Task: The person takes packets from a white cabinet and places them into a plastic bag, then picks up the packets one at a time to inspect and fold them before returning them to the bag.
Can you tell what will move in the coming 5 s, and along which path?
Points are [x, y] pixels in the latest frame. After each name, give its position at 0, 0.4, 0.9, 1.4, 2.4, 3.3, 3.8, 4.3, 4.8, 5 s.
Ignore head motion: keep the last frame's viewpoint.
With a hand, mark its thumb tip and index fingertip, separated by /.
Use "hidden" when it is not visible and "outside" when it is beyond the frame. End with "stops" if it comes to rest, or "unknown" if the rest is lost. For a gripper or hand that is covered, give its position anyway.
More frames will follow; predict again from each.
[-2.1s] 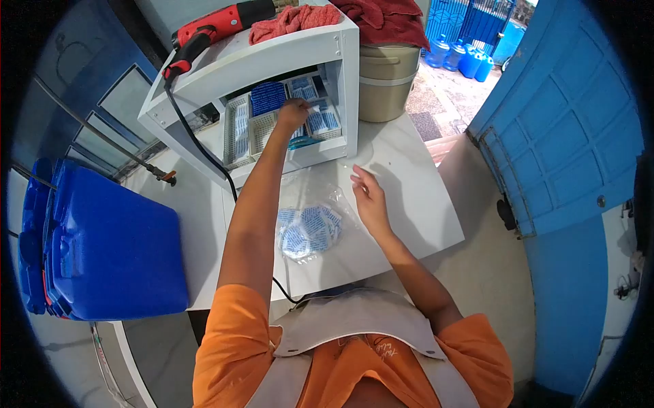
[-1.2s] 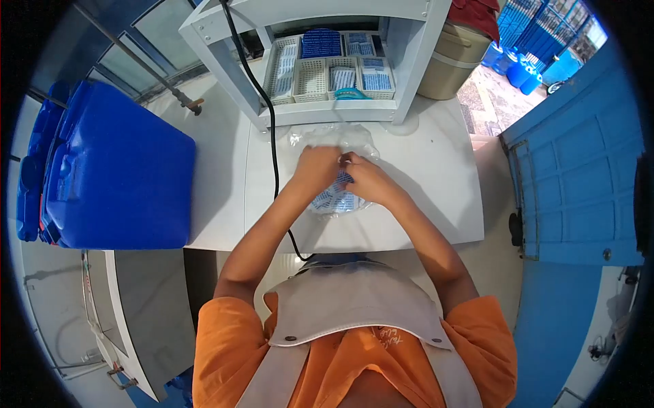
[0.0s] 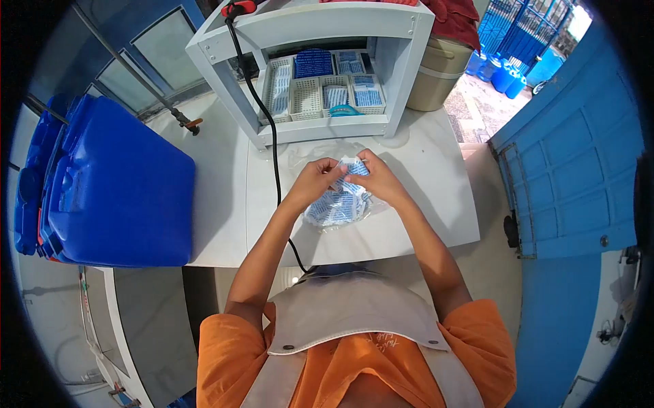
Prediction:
stack of blue-and-white packets: [352, 167] [350, 170] [355, 168] [355, 173] [358, 172] [358, 168] [353, 155] [355, 91] [359, 90] hidden
left hand: [345, 167]/[346, 172] [333, 162]/[336, 167] [344, 166]/[349, 162] [344, 165]/[353, 164] [350, 171]/[359, 161] [346, 167]/[356, 159] [355, 155]/[361, 145] [340, 127]/[331, 119] [321, 172]/[329, 167] [323, 173]/[325, 170]
right hand: [347, 176]/[354, 160] [365, 166]/[365, 163] [364, 164]/[366, 157] [361, 165]/[367, 153] [372, 164]/[373, 158] [377, 162]/[384, 137] [362, 147]/[357, 120] [363, 80]/[356, 76] [362, 87]/[360, 80] [362, 81]/[359, 77]

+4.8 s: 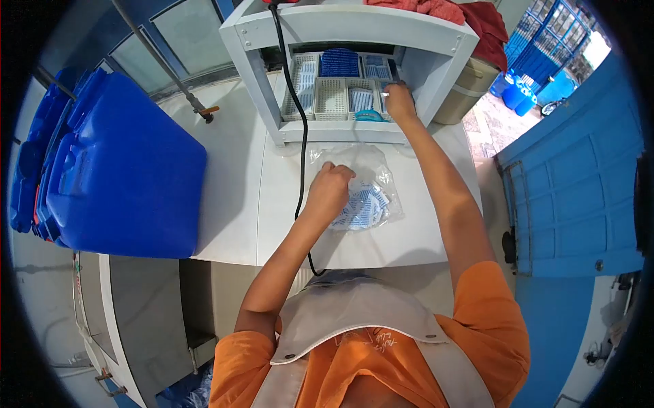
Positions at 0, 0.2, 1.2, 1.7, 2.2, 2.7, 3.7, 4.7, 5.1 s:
stack of blue-and-white packets: hidden hidden [368, 186] [360, 166] [355, 155] [373, 173] [363, 160] [376, 167] [381, 166]
left hand: [346, 177]/[354, 172] [345, 177]/[347, 174] [363, 192]/[359, 185] [361, 168]/[360, 169] [351, 150]/[350, 150] [368, 168]/[368, 162] [362, 162]/[366, 156] [373, 166]/[375, 157] [379, 168]/[383, 157]
right hand: [389, 93]/[387, 86] [392, 88]/[389, 84] [373, 188]/[373, 181] [369, 184]/[370, 177] [377, 178]/[377, 180] [385, 174]/[384, 171] [393, 168]/[395, 169] [394, 167]/[390, 167] [397, 166]/[399, 160]

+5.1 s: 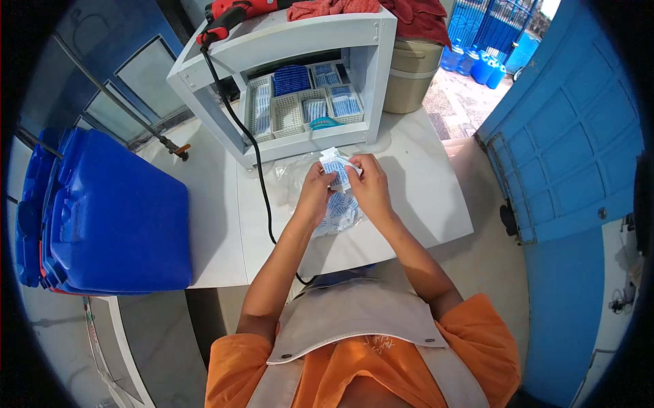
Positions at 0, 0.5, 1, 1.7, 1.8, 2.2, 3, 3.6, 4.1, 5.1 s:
stack of blue-and-white packets: [336, 168] [338, 171] [337, 167] [336, 167] [340, 166] [346, 160] [350, 136] [347, 91] hidden hidden
left hand: [336, 170]/[338, 159] [338, 168]/[342, 157] [336, 168]/[340, 158] [328, 152]/[328, 146] [327, 151]/[329, 147] [336, 145]/[341, 145] [342, 127]/[346, 127] [349, 94]/[351, 88] [341, 100]/[341, 97] [321, 200]/[317, 195]
right hand: [351, 164]/[352, 159] [351, 159]/[352, 152] [352, 168]/[351, 162] [343, 173]/[340, 153] [347, 174]/[348, 152] [350, 172]/[356, 145] [361, 141]/[364, 138] [379, 174]/[378, 167] [350, 180]/[346, 176] [341, 201]/[341, 187]

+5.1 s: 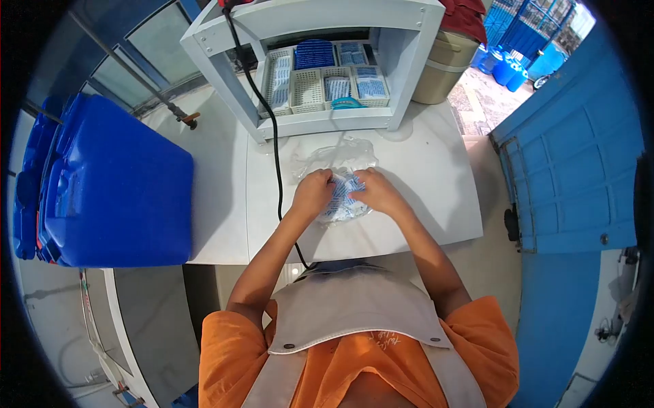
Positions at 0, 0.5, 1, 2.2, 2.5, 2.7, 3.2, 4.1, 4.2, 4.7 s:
stack of blue-and-white packets: [354, 185] [355, 179] [365, 168] [367, 168] [349, 165] [340, 161] [330, 164] [354, 159] [353, 161] [350, 152]
left hand: [336, 184]/[332, 178] [340, 188]/[338, 180] [335, 187]/[338, 177] [332, 166]/[329, 153] [343, 162]/[344, 156] [341, 161]/[341, 158] [322, 158]/[328, 152] [354, 157]/[361, 152] [354, 158]/[361, 154] [344, 144]/[359, 143]
right hand: [357, 187]/[357, 172] [355, 183]/[359, 179] [366, 169]/[365, 169] [373, 168]/[370, 167] [357, 167]/[360, 157] [348, 165]/[349, 153] [344, 187]/[348, 176] [363, 157]/[362, 146] [363, 155]/[358, 152] [360, 170]/[361, 140]

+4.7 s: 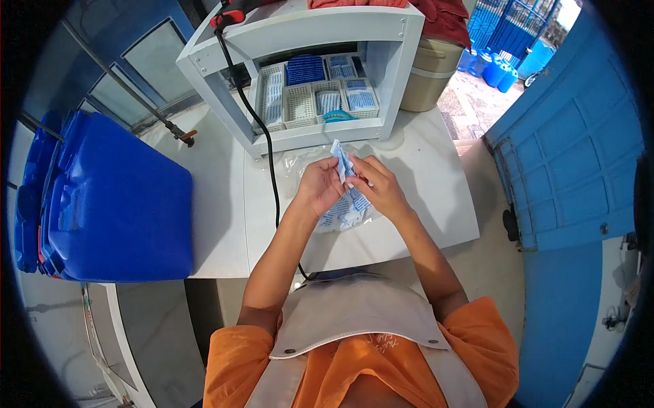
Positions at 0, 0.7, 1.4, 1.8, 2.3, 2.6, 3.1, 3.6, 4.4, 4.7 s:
stack of blue-and-white packets: [342, 163] [349, 164] [324, 133] [340, 64] hidden hidden hidden hidden hidden hidden
stack of blue-and-white packets: hidden hidden hidden hidden hidden hidden [340, 192] [336, 183] [338, 164] [335, 163]
left hand: [336, 156]/[351, 154] [343, 158]/[356, 157] [325, 132]/[332, 124] [321, 166]/[322, 152] [328, 186]/[331, 182] [337, 206]/[334, 192] [335, 208]/[332, 196] [332, 186]/[329, 179] [338, 169]/[341, 163] [334, 164]/[337, 157]
right hand: [352, 180]/[351, 151] [346, 179]/[355, 153] [339, 136]/[335, 127] [343, 55]/[344, 55] [337, 70]/[338, 71] [349, 205]/[350, 196] [345, 202]/[349, 197] [345, 184]/[345, 176] [346, 165]/[348, 146] [347, 169]/[347, 151]

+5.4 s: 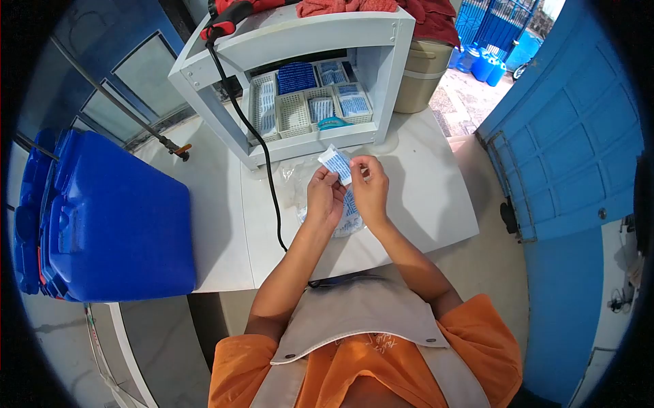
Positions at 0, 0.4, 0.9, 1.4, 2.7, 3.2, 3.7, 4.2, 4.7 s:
stack of blue-and-white packets: [336, 165] [335, 163] [333, 159] [340, 64] hidden hidden hidden hidden hidden
left hand: [337, 170]/[338, 159] [333, 168]/[336, 157] [335, 162]/[340, 153] [334, 179]/[333, 170] [334, 190]/[334, 184] [331, 194]/[333, 188] [326, 208]/[328, 195] [332, 213]/[332, 204] [340, 193]/[328, 178]
right hand: [357, 162]/[358, 159] [353, 165]/[352, 164] [349, 166]/[345, 151] [341, 67]/[341, 64] [334, 76]/[339, 67] [330, 75]/[330, 70] [334, 109]/[326, 110] [344, 207]/[346, 200] [353, 184]/[355, 183]

